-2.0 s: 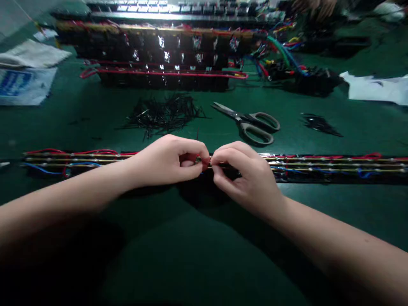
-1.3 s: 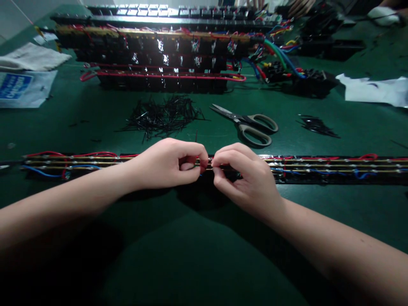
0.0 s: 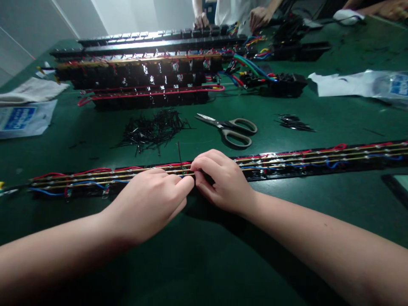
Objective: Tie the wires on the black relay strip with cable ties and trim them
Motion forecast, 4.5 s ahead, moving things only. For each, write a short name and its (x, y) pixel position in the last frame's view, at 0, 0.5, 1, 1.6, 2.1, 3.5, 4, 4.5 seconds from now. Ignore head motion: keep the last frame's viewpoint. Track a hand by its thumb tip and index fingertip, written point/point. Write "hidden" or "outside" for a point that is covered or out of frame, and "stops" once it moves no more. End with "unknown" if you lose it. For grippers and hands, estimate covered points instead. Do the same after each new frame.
left hand: (182, 188)/(178, 198) (181, 189)/(183, 188) (182, 193)/(179, 197) (182, 193)/(181, 194) (184, 197)/(184, 196) (188, 206)/(177, 210) (188, 209)/(179, 212) (191, 222)/(179, 228)
right hand: (197, 172)/(192, 175) (196, 172)/(191, 175) (189, 183)/(186, 178) (189, 183)/(185, 177) (189, 181)/(187, 176) (189, 176)/(188, 176) stops

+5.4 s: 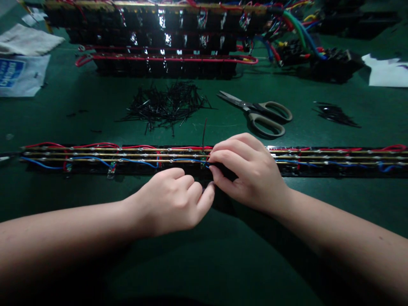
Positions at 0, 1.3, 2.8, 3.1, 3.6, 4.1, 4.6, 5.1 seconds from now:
left hand: (202, 191)/(208, 187) (199, 186)/(194, 193) (156, 164)/(154, 162) (142, 160)/(145, 162) (143, 158)/(146, 158) (140, 158)/(149, 159) (161, 186)/(161, 160) (151, 183)/(161, 157)
right hand: (213, 165)/(210, 164) (213, 166)/(210, 163) (216, 176)/(219, 169) (214, 167)/(219, 161) (208, 166)/(217, 156) stops

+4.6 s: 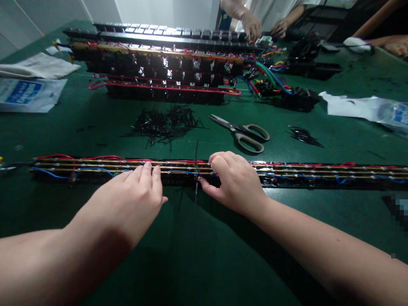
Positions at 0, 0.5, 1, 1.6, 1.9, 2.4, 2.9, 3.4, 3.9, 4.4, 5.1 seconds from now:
long black relay strip with wires: (215, 173) (216, 173) (216, 173) (219, 173) stops
left hand: (157, 195)/(159, 171) (149, 192)/(159, 168) (146, 188)/(159, 170) (171, 185)/(162, 170) (175, 186)/(167, 169) (177, 183)/(167, 175) (183, 171)/(180, 159) (189, 171)/(188, 152) stops
right hand: (203, 176)/(210, 169) (200, 176)/(210, 169) (201, 175)/(210, 168) (207, 172)/(212, 168) (212, 172)/(216, 168) (212, 172)/(217, 168) (207, 175)/(215, 166) (210, 182)/(211, 168) stops

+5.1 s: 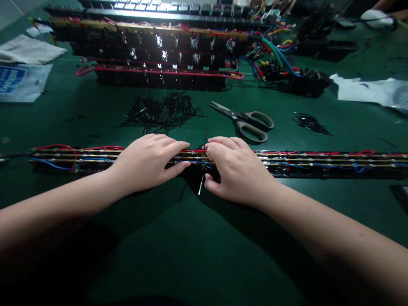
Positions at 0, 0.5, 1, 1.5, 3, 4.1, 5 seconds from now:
long black relay strip with wires: (223, 163) (223, 163) (223, 163) (224, 163) (225, 164) (226, 163) (241, 164)
black cable tie: (204, 162) (204, 162) (204, 162) (204, 162) (204, 162) (204, 162) (219, 164)
left hand: (189, 163)/(187, 145) (189, 162)/(187, 146) (189, 163)/(187, 147) (189, 166)/(188, 145) (162, 171)/(164, 152) (165, 170)/(166, 151) (179, 173)/(189, 144)
right hand: (208, 173)/(206, 161) (209, 173)/(209, 160) (208, 173)/(208, 159) (209, 173)/(209, 160) (208, 172)/(208, 161) (208, 159)/(214, 160) (214, 160)/(212, 158)

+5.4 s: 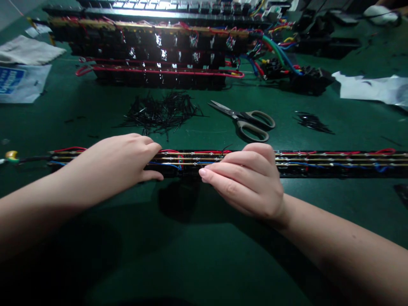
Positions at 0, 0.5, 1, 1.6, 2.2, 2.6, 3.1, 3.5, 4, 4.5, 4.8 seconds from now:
long black relay strip with wires: (241, 164) (252, 164) (262, 165) (264, 164) (265, 164) (268, 165) (275, 165) (271, 165) (272, 164) (265, 163) (264, 162)
black cable tie: (207, 174) (203, 176) (208, 174) (210, 172) (207, 170) (204, 168) (198, 163) (196, 162) (199, 150) (203, 152) (205, 151)
left hand: (160, 174)/(157, 159) (169, 171)/(164, 157) (179, 171)/(178, 155) (181, 171)/(177, 155) (181, 171)/(177, 154) (184, 173)/(179, 155) (190, 162)/(189, 152) (195, 160)/(195, 152) (195, 147)/(202, 150) (199, 146)/(205, 147) (201, 147)/(206, 150)
right hand: (208, 175)/(202, 175) (207, 180)/(201, 176) (207, 177)/(205, 175) (212, 175)/(207, 172) (208, 177)/(206, 172) (206, 174)/(205, 170) (202, 172)/(199, 167) (201, 174)/(196, 168) (206, 167)/(199, 160) (208, 161)/(206, 158) (208, 160)/(207, 157)

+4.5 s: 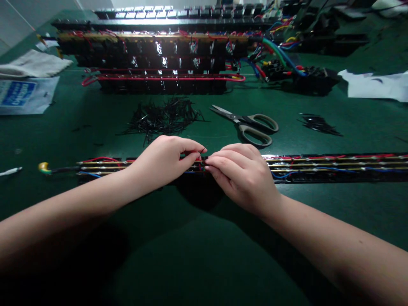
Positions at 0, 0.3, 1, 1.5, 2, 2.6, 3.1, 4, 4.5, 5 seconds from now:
left hand: (200, 152)/(206, 152) (201, 153)/(207, 155) (199, 154)/(211, 152) (198, 156)/(211, 154) (198, 157)/(211, 155) (199, 156)/(212, 156) (200, 157)/(217, 142) (200, 157)/(204, 156) stops
right hand: (209, 167)/(207, 165) (209, 166)/(208, 163) (211, 162)/(212, 161) (213, 161)/(213, 161) stops

